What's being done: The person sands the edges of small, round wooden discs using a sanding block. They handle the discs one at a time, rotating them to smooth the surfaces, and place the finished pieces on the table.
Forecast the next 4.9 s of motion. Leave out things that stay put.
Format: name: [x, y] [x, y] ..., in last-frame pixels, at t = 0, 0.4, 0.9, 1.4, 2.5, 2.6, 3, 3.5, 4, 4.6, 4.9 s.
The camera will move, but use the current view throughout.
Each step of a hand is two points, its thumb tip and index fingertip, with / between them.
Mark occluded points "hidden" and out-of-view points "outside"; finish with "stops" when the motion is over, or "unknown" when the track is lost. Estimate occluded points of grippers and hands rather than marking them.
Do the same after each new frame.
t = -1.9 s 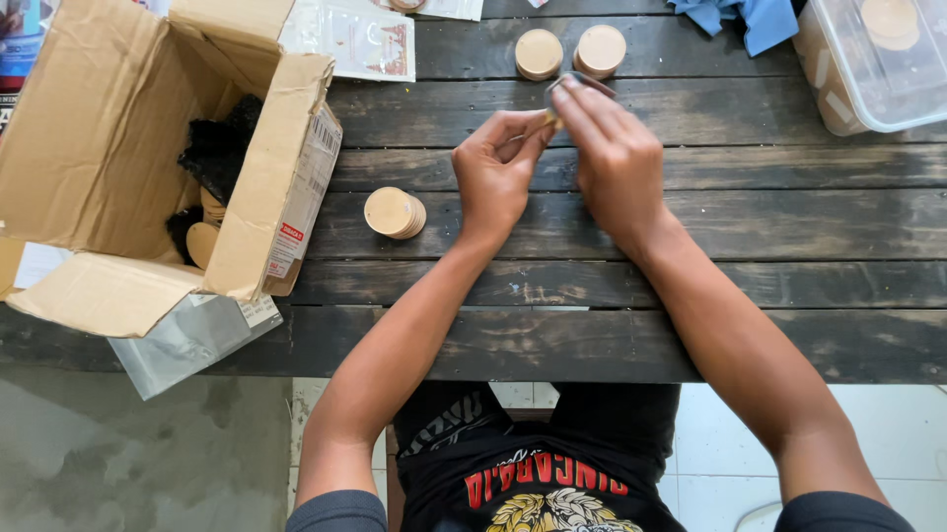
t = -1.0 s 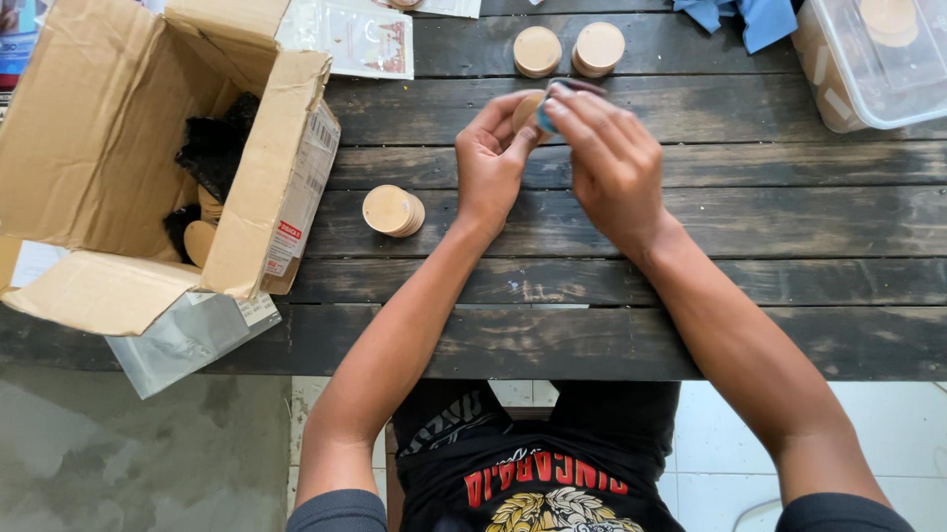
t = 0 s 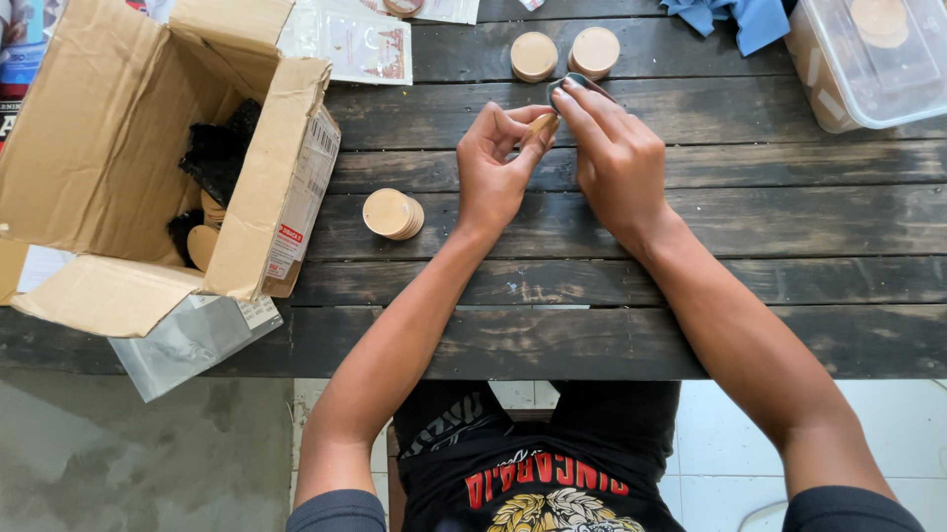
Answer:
folded blue-black sandpaper: [574, 86] [583, 78] [666, 46] [590, 76] [570, 76] [601, 64] [553, 93] [567, 89] [575, 86] [565, 88] [588, 76]
left hand: [554, 130]/[527, 142] [555, 131]/[530, 147] [538, 116]/[513, 135] [546, 124]/[520, 145] [542, 120]/[520, 141] [550, 124]/[526, 138] [537, 123]/[518, 130] [547, 124]/[524, 138] [544, 124]/[521, 140] [538, 117]/[515, 133] [537, 116]/[512, 132]
right hand: [587, 120]/[557, 95] [597, 114]/[565, 93] [669, 86]/[638, 51] [603, 109]/[568, 84] [586, 115]/[558, 83] [612, 114]/[580, 70] [569, 127]/[536, 103] [577, 128]/[551, 96] [597, 127]/[564, 94] [584, 124]/[554, 101] [606, 115]/[571, 84]

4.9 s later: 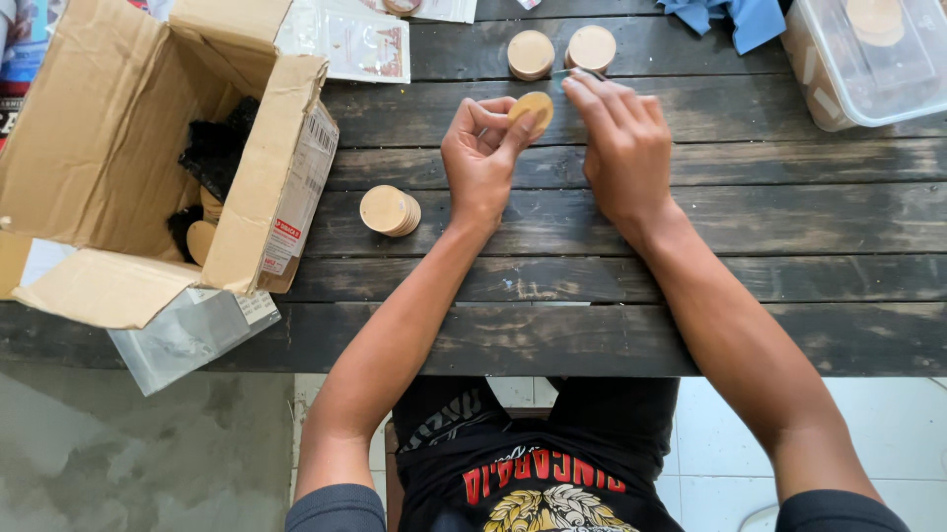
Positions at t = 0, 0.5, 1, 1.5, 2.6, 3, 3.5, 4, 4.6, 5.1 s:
folded blue-black sandpaper: [583, 75] [567, 82] [562, 86] [577, 78] [547, 97] [577, 81] [567, 87] [552, 101] [570, 78] [566, 85]
left hand: [532, 115]/[508, 132] [529, 120]/[516, 128] [518, 111]/[497, 128] [522, 112]/[502, 130] [541, 126]/[519, 142] [545, 123]/[516, 130] [547, 124]/[538, 127] [538, 129]/[512, 145] [545, 125]/[512, 141] [546, 128]/[528, 121]
right hand: [601, 115]/[566, 83] [569, 114]/[545, 92] [585, 124]/[549, 95] [605, 117]/[567, 86] [566, 124]/[539, 109] [604, 110]/[568, 92] [592, 119]/[559, 96] [567, 131]/[537, 115] [593, 115]/[561, 87] [595, 114]/[556, 101]

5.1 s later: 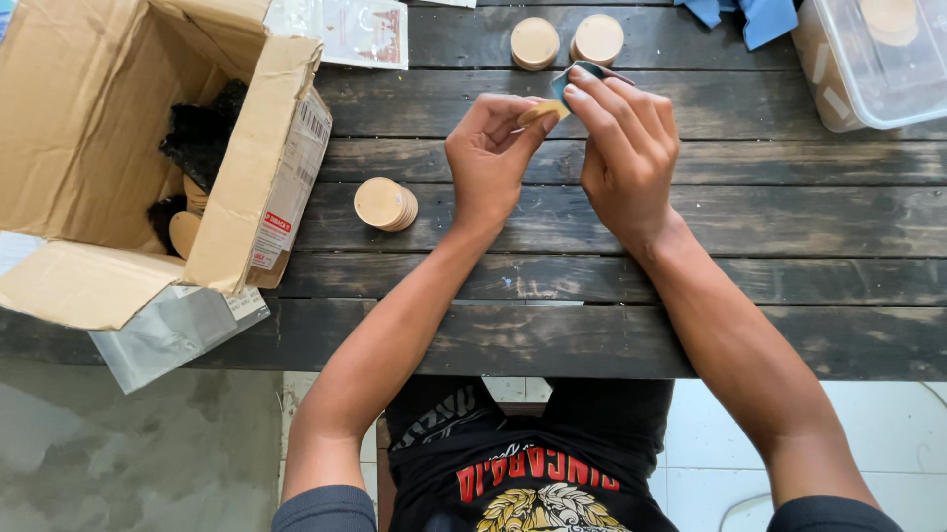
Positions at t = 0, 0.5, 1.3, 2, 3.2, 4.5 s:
folded blue-black sandpaper: [577, 77] [579, 78] [578, 76] [577, 71] [553, 84] [566, 81]
left hand: [553, 121]/[534, 114] [552, 119]/[521, 130] [550, 112]/[521, 134] [547, 112]/[519, 132] [549, 116]/[513, 134] [548, 112]/[542, 94]
right hand: [606, 109]/[567, 94] [587, 113]/[561, 92] [592, 115]/[562, 98] [602, 104]/[568, 80] [579, 113]/[546, 97] [600, 113]/[560, 95]

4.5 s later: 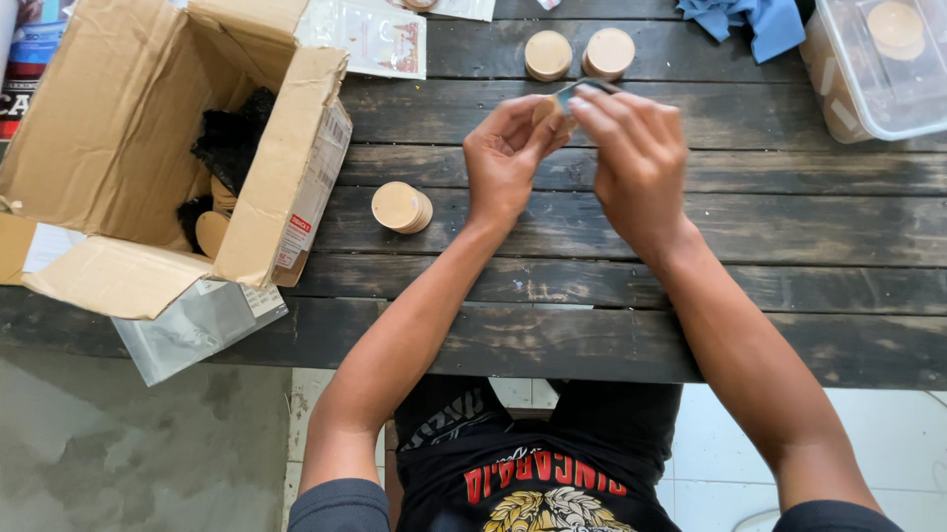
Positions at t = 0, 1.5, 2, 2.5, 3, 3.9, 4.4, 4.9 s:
round wooden disc: [549, 112] [556, 114] [548, 112] [545, 114] [548, 118] [561, 119] [558, 116] [572, 127]
folded blue-black sandpaper: [579, 92] [601, 78] [589, 83] [580, 86] [584, 80] [589, 85] [593, 82] [601, 78]
left hand: [560, 121]/[554, 103] [562, 125]/[531, 138] [553, 118]/[545, 102] [555, 120]/[531, 135] [557, 124]/[526, 144] [561, 126]/[538, 133] [560, 123]/[534, 135] [581, 133]/[562, 104]
right hand: [610, 122]/[572, 105] [627, 109]/[595, 86] [610, 113]/[583, 94] [600, 121]/[573, 100] [604, 121]/[576, 88] [613, 140]/[581, 91] [622, 116]/[585, 92] [626, 119]/[597, 84]

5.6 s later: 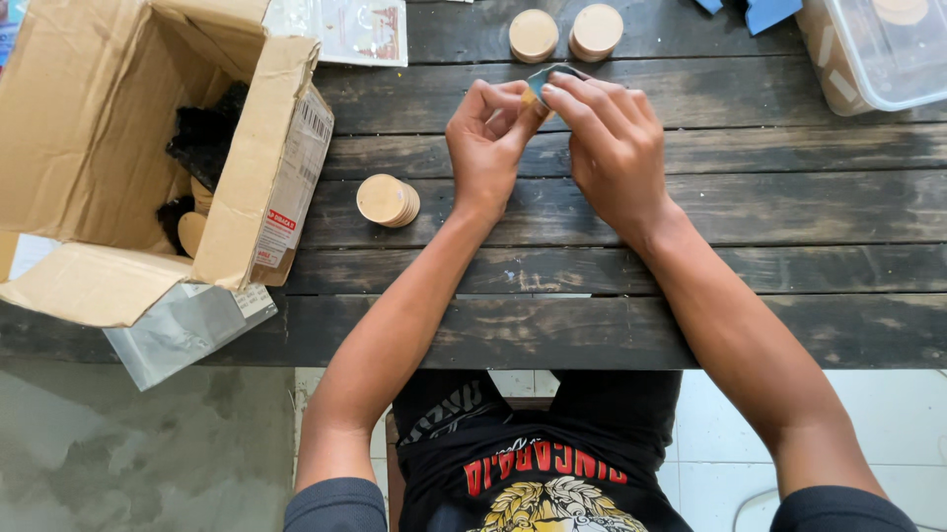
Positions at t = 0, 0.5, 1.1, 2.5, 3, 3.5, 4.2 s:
round wooden disc: [531, 100] [543, 101] [533, 98] [571, 111] [555, 98] [542, 94] [541, 86]
folded blue-black sandpaper: [552, 80] [582, 51] [570, 64] [607, 43] [583, 52] [561, 71] [576, 57]
left hand: [545, 105]/[520, 114] [544, 101]/[519, 115] [534, 96]/[529, 66] [559, 119]/[542, 106] [548, 106]/[543, 106] [545, 101]/[537, 111] [536, 100]/[524, 104]
right hand: [588, 109]/[547, 91] [619, 88]/[580, 59] [605, 93]/[564, 76] [640, 94]/[601, 57] [609, 90]/[574, 64] [587, 104]/[558, 87] [609, 100]/[572, 64]

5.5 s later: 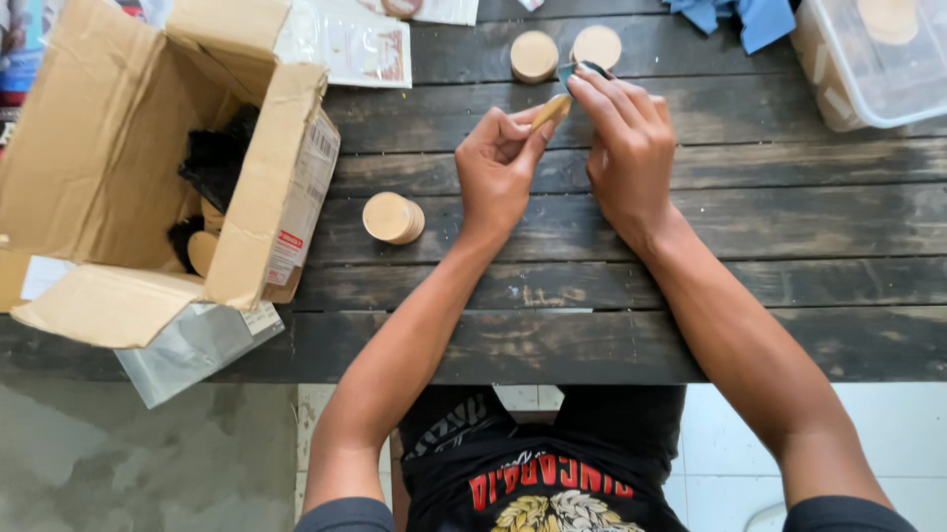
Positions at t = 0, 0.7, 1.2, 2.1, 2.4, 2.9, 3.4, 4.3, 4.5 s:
folded blue-black sandpaper: [579, 71] [572, 79] [568, 90] [554, 91] [558, 90] [568, 80] [555, 94] [571, 83] [566, 88]
left hand: [551, 126]/[525, 149] [541, 123]/[515, 140] [550, 121]/[542, 116] [540, 127]/[520, 139] [543, 127]/[525, 142] [545, 120]/[519, 138] [540, 114]/[533, 109] [547, 124]/[534, 122] [536, 119]/[529, 121]
right hand: [609, 115]/[573, 80] [601, 134]/[566, 87] [600, 123]/[562, 102] [574, 127]/[547, 100] [575, 137]/[549, 96] [596, 124]/[561, 89] [570, 123]/[542, 105] [599, 115]/[565, 96] [590, 115]/[555, 99]

